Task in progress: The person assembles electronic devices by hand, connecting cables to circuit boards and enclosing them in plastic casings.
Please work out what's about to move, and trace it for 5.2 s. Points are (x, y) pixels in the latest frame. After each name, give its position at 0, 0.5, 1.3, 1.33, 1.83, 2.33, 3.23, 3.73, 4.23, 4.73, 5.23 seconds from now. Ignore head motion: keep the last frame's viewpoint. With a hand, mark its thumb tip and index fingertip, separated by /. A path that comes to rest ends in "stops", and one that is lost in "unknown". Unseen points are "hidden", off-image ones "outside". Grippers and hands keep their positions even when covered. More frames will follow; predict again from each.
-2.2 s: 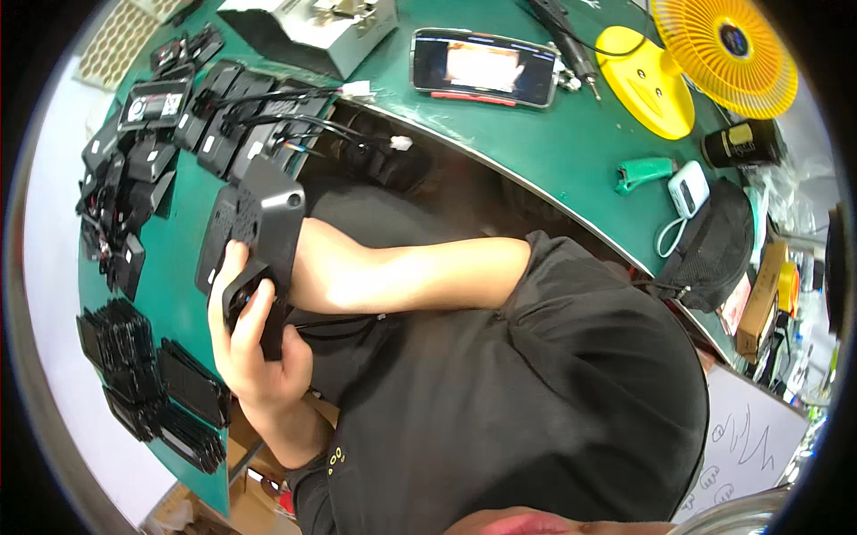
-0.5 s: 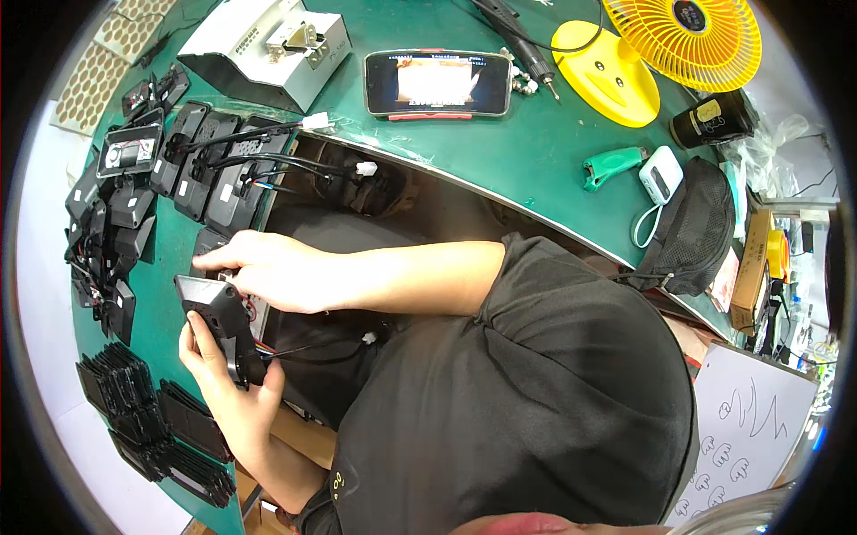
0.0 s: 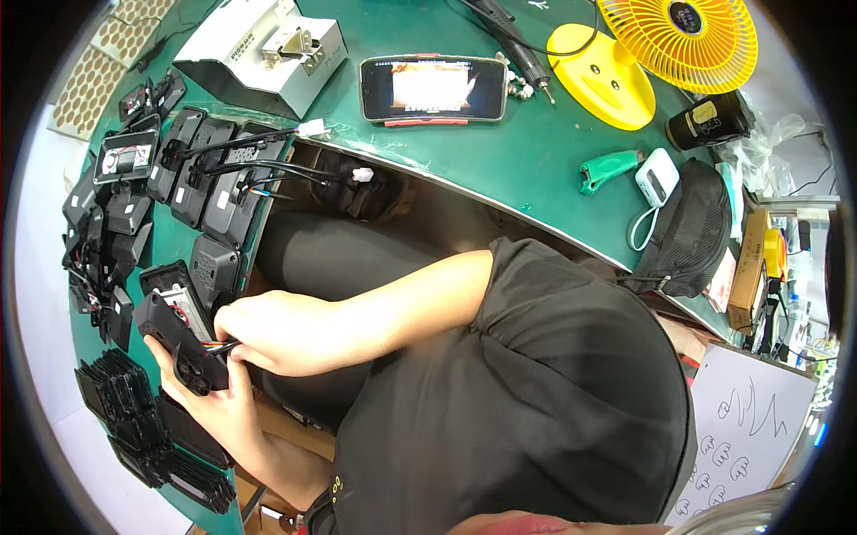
black display unit with bracket and cable: (179, 334) (193, 335) (195, 304) (195, 306) (190, 297) (178, 343) (207, 345) (211, 322) (204, 323) (222, 319) (228, 332)
left hand: (227, 352)/(151, 339) (242, 363)/(165, 331) (246, 340)/(174, 322) (249, 333)/(174, 313) (253, 325)/(163, 301) (248, 361)/(161, 357) (262, 409)/(176, 348) (254, 357)/(193, 327) (177, 395)/(150, 341) (173, 359)/(173, 334) (205, 374)/(181, 352)
right hand: (241, 364)/(234, 339) (229, 360)/(227, 334) (239, 345)/(233, 330) (240, 336)/(233, 320) (241, 334)/(226, 322) (230, 374)/(198, 317) (226, 409)/(165, 296) (221, 352)/(175, 259) (236, 291)/(213, 252) (248, 293)/(219, 242) (230, 244)/(233, 253)

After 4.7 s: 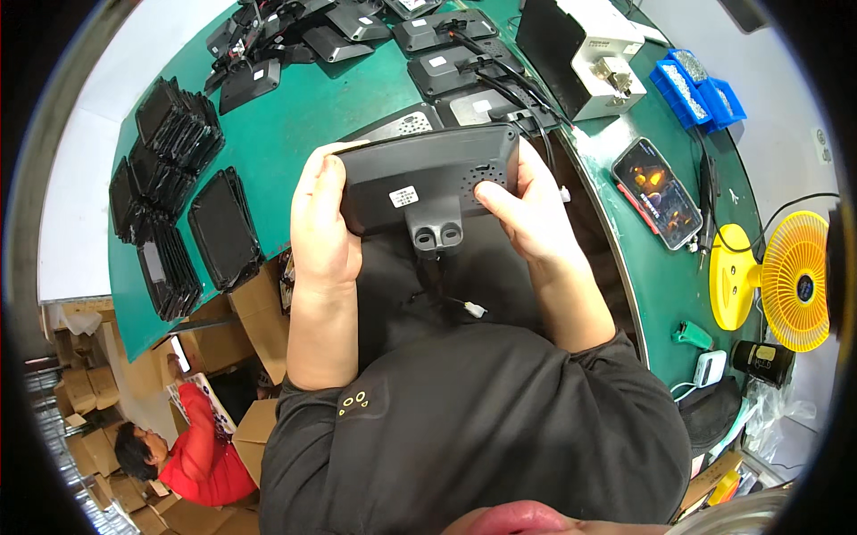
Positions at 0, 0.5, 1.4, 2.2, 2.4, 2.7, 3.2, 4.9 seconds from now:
black display unit with bracket and cable: (426, 181) (413, 194) (390, 180) (380, 166) (340, 150) (277, 98) (319, 104) (369, 100)
left hand: (337, 157)/(356, 140) (370, 201)/(344, 161) (288, 171)/(327, 157) (311, 198)/(309, 165) (284, 192)/(285, 167) (215, 147)/(234, 132) (286, 95)/(289, 103) (229, 233)/(227, 233)
right hand: (479, 189)/(477, 131) (494, 144)/(476, 149) (436, 196)/(455, 146) (466, 159)/(426, 153) (411, 215)/(399, 194) (392, 299)/(393, 283) (415, 227)/(418, 154) (477, 223)/(482, 202)

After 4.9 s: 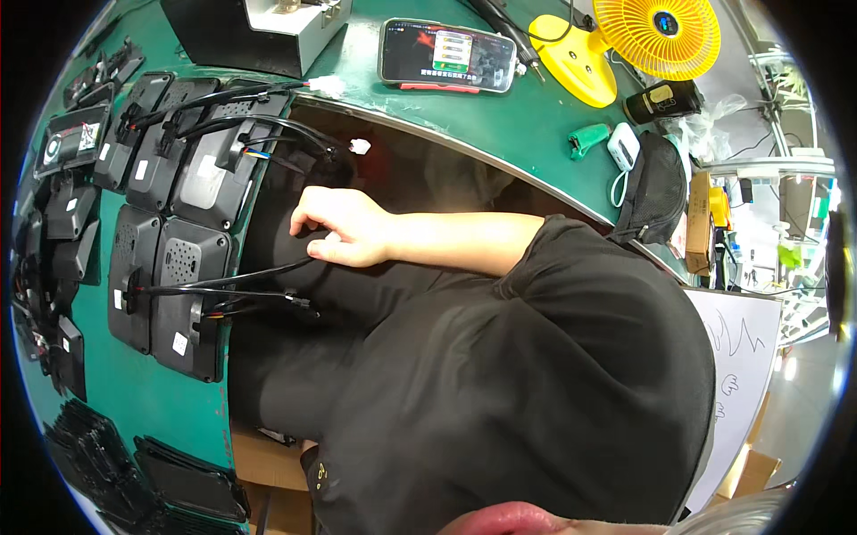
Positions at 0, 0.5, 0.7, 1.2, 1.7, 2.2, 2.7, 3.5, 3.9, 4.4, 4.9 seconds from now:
black front panel with circuit board and wires: hidden hidden hidden (248, 458) outside (274, 504) (233, 466) (204, 416) (203, 405) (208, 411) (220, 432)
left hand: (191, 440)/(190, 442) (361, 495)/(354, 494) (334, 480)/(328, 480) (258, 478)/(247, 477) outside (217, 515)/(203, 474) (223, 502)/(211, 496) (276, 481)/(252, 502) (267, 465)/(216, 464) (271, 475)/(214, 466) (259, 484)/(221, 487)
right hand: (317, 254)/(302, 232) (344, 228)/(325, 205) (329, 247)/(308, 223) (349, 259)/(331, 240) (366, 501)/(293, 507) (288, 493)/(280, 467) (266, 461)/(273, 450) (225, 417)/(221, 419) (224, 408)/(224, 406) (238, 410)/(228, 404) (237, 411)/(195, 336)

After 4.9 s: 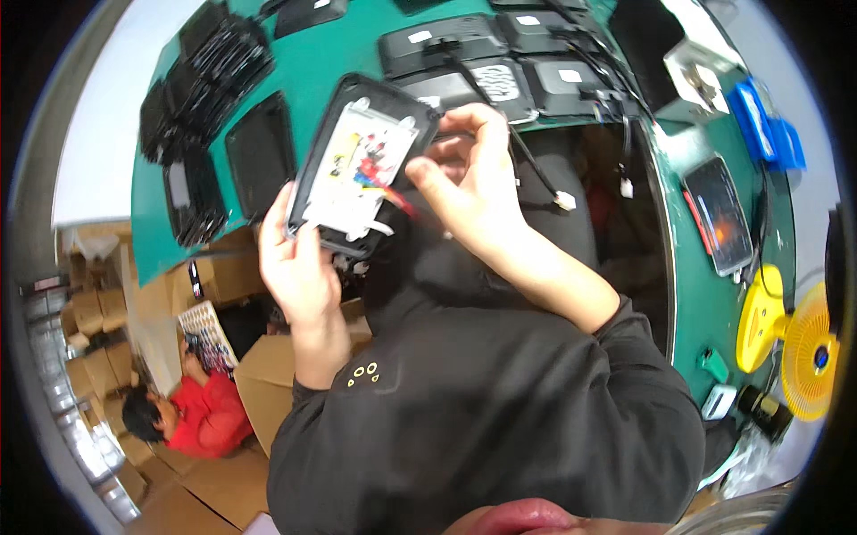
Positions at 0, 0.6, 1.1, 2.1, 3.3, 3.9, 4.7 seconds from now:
black front panel with circuit board and wires: (362, 165) (366, 201) (360, 178) (335, 170) (341, 99) (452, 149) (555, 155)
left hand: (310, 223)/(285, 186) (287, 234)/(275, 193) (295, 219)/(286, 189) (295, 214)/(278, 182) (315, 229)/(212, 162) (371, 230)/(327, 121) (422, 6)/outside
right hand: (405, 172)/(450, 114) (424, 153)/(417, 126) (439, 135)/(430, 113) (434, 159)/(421, 144) (390, 212)/(419, 171) (573, 147)/(559, 148) (631, 131)/(617, 136)

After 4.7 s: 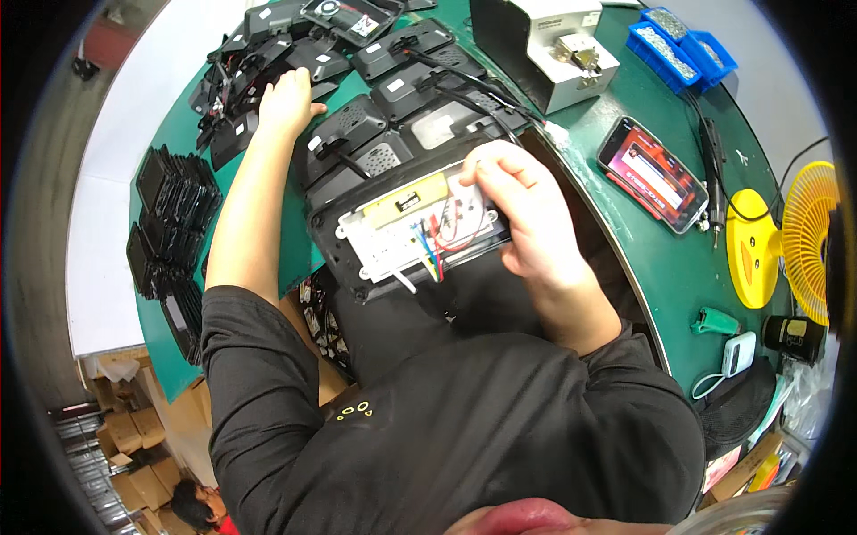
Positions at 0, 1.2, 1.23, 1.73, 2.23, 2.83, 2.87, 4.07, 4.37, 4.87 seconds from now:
black front panel with circuit board and wires: (412, 225) (372, 266) (373, 269) (389, 272) (449, 263) (501, 268) (501, 267) (523, 229) (524, 229) (525, 235)
black back cover with speaker: (311, 91) (301, 208) (305, 205) (326, 204) (378, 207) (452, 232) (456, 234) (491, 218) stops
left hand: (318, 103)/(304, 81) (293, 279)/(269, 179) (293, 277)/(271, 181) (307, 305)/(265, 204) (318, 251)/(329, 195) (402, 268)/(401, 208) (409, 268)/(408, 210) (468, 259)/(453, 207) (465, 266)/(454, 212) (460, 271)/(450, 222)
right hand: (479, 164)/(469, 176) (381, 220)/(382, 228) (381, 223)/(382, 231) (388, 232)/(390, 230) (444, 215)/(442, 221) (511, 210)/(503, 218) (516, 211)/(509, 220) (487, 261)/(496, 260) (485, 259)/(490, 253) (478, 255)/(481, 256)

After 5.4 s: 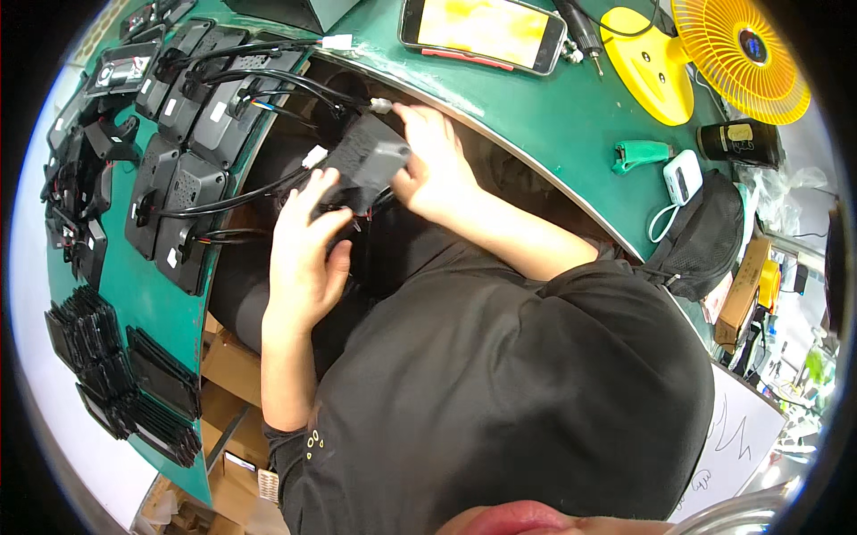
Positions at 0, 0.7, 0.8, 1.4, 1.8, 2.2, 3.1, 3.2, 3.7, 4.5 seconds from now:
black front panel with circuit board and wires: (379, 187) (361, 152) (359, 151) (243, 151) (239, 172) (235, 168) (213, 171) (208, 173) (196, 174) (173, 187)
black back cover with speaker: (359, 167) (348, 202) (343, 202) (230, 207) (238, 200) (237, 204) (214, 200) (212, 203) (204, 203) (184, 223)
left hand: (341, 241)/(346, 209) (346, 257)/(335, 181) (339, 261)/(331, 184) (277, 261)/(199, 193) (304, 261)/(198, 185) (294, 257)/(196, 184) (279, 234)/(175, 190) (274, 234)/(171, 194) (263, 236)/(164, 204) (260, 246)/(148, 228)
right hand: (388, 164)/(400, 116) (390, 164)/(378, 164) (390, 166)/(375, 164) (312, 274)/(270, 156) (302, 268)/(270, 160) (294, 231)/(266, 186) (278, 230)/(275, 209) (279, 227)/(272, 207) (267, 241)/(259, 218) (259, 262)/(245, 237)

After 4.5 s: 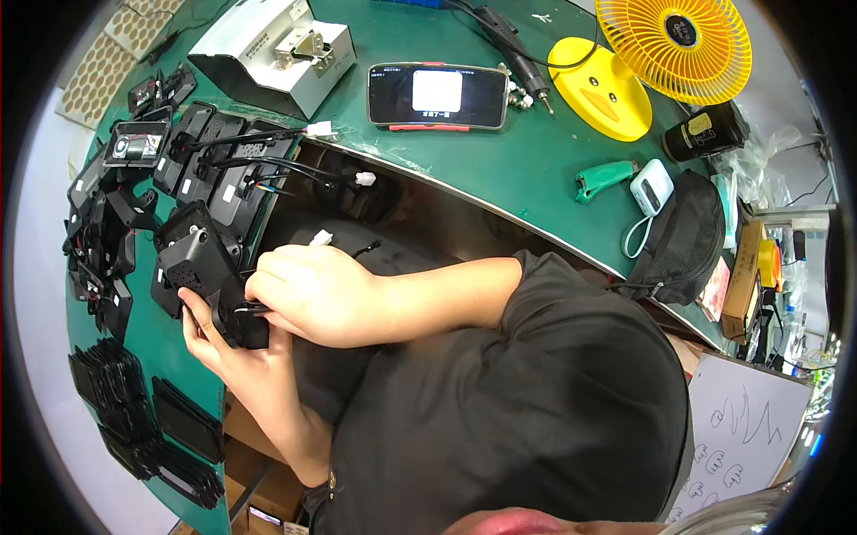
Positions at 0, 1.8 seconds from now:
black front panel with circuit board and wires: (201, 254) (232, 298)
black back cover with speaker: (212, 284) (228, 313)
left hand: (274, 304)/(182, 286) (283, 335)/(208, 296)
right hand: (274, 316)/(262, 295) (254, 312)/(223, 254)

